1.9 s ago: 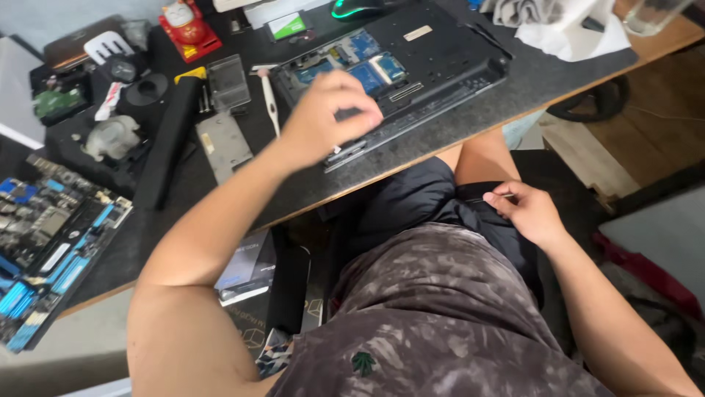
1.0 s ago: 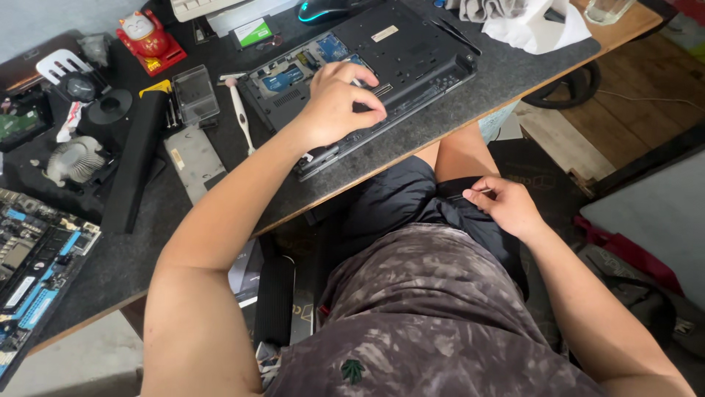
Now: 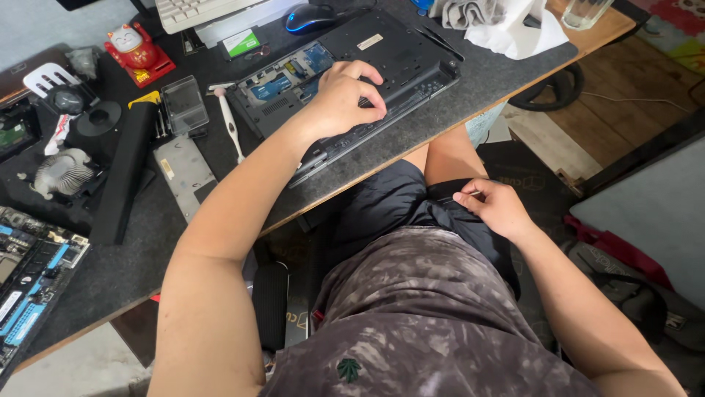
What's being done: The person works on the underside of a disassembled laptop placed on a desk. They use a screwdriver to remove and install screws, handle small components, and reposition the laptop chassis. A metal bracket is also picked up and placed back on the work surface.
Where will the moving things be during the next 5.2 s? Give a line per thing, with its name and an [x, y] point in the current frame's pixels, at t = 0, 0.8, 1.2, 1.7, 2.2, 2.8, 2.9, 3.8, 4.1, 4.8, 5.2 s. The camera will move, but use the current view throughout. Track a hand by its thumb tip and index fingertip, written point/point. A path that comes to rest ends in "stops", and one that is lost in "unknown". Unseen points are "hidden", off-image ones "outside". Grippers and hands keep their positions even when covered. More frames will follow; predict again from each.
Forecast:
small metal precision screwdriver: [475, 194] [473, 194] [473, 195] [444, 153] [408, 101] [401, 102] [402, 101] [401, 101] [400, 102] hidden hidden
right hand: [456, 197]/[461, 200] [456, 198]/[460, 200] [456, 199]/[460, 201] [439, 126]/[448, 132] [394, 103]/[403, 106] [389, 103]/[400, 107] [390, 103]/[402, 107] [389, 104]/[402, 106] [388, 106]/[397, 107] stops

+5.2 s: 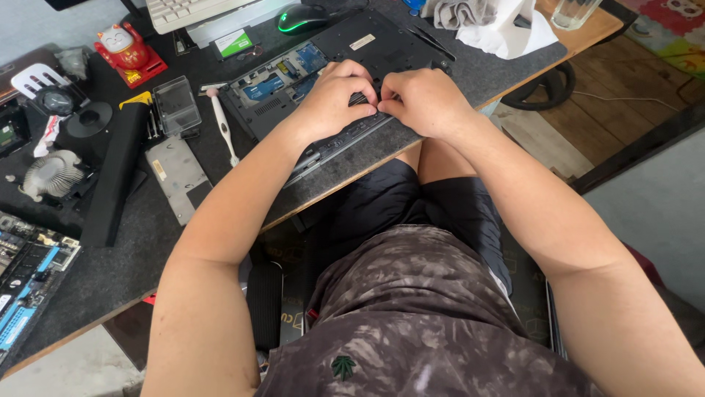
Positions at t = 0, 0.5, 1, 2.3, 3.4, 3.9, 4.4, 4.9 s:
left hand: [375, 111]/[376, 108] [375, 112]/[374, 110] [374, 113]/[374, 109] [378, 106]/[376, 93] [375, 107]/[376, 91] [380, 106]/[376, 99] [380, 106]/[373, 93] [378, 105]/[371, 92]
right hand: [382, 104]/[388, 104] [379, 105]/[387, 105] [381, 104]/[387, 104] [367, 99]/[386, 99] [366, 105]/[374, 96] [375, 100]/[380, 96] [370, 98]/[390, 100] [369, 98]/[391, 100]

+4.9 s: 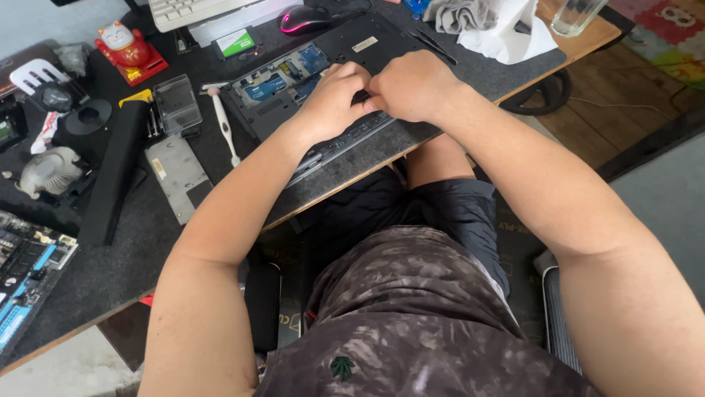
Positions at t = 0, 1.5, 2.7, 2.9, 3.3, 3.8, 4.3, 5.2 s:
small metal precision screwdriver: hidden hidden hidden hidden hidden hidden [331, 73] [352, 69]
left hand: [379, 106]/[372, 93] [169, 98]/[177, 100] [156, 98]/[163, 103] [155, 95]/[148, 95] [163, 107]/[159, 93] [180, 78]/[177, 81] [295, 62]/[303, 63] [310, 64]/[310, 65]
right hand: [370, 99]/[393, 101] [370, 105]/[404, 103] [369, 107]/[402, 105] [370, 105]/[401, 107] [372, 105]/[401, 104] [367, 83]/[395, 82] [322, 70]/[336, 84] [343, 67]/[352, 73]

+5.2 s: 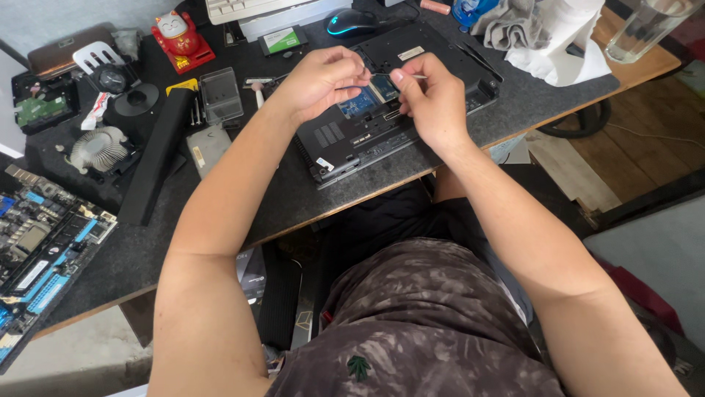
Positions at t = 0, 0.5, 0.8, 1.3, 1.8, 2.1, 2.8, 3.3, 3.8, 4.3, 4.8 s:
small metal precision screwdriver: [403, 76] [438, 95] [438, 100] [435, 104] [496, 115] [551, 122] [538, 137] [533, 141] stops
left hand: [362, 68]/[362, 68] [368, 71]/[379, 62] [365, 66]/[371, 61] [367, 62]/[374, 58] [400, 89]/[403, 85] [452, 100]/[452, 101] [450, 86]/[466, 93] [448, 91]/[451, 100] [454, 93]/[454, 95] [455, 95]/[458, 98] [458, 98]/[461, 90]
right hand: [395, 73]/[403, 79] [429, 91]/[435, 99] [428, 95]/[434, 103] [425, 101]/[429, 108] [483, 109]/[488, 115] [542, 110]/[541, 123] [527, 126]/[528, 138] [524, 131]/[524, 143] [525, 133]/[525, 144] stops

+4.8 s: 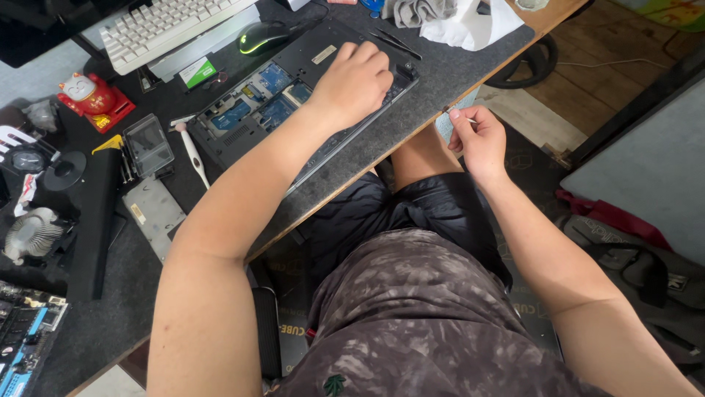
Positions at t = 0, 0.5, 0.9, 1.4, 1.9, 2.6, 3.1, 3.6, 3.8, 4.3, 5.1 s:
small metal precision screwdriver: [464, 118] [463, 119] [462, 107] [407, 94] stops
left hand: [380, 90]/[380, 82] [382, 89]/[379, 92] stops
right hand: [454, 111]/[456, 124] [453, 112]/[456, 125] [450, 101]/[453, 113] [399, 95]/[405, 100] [397, 93]/[403, 97] stops

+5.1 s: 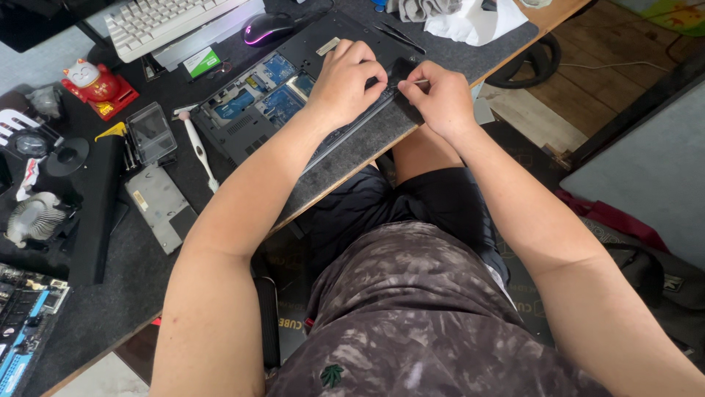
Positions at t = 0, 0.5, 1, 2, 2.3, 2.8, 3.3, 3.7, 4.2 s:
left hand: [385, 83]/[382, 85] [384, 86]/[383, 86] [381, 85]/[379, 83] [366, 67]/[362, 66] stops
right hand: [402, 83]/[410, 90] [399, 82]/[406, 82] [392, 71]/[401, 76] [377, 72]/[405, 71] [371, 71]/[406, 69] [374, 72]/[402, 69] [370, 72]/[392, 58] [372, 72]/[395, 59] [380, 76]/[391, 66]

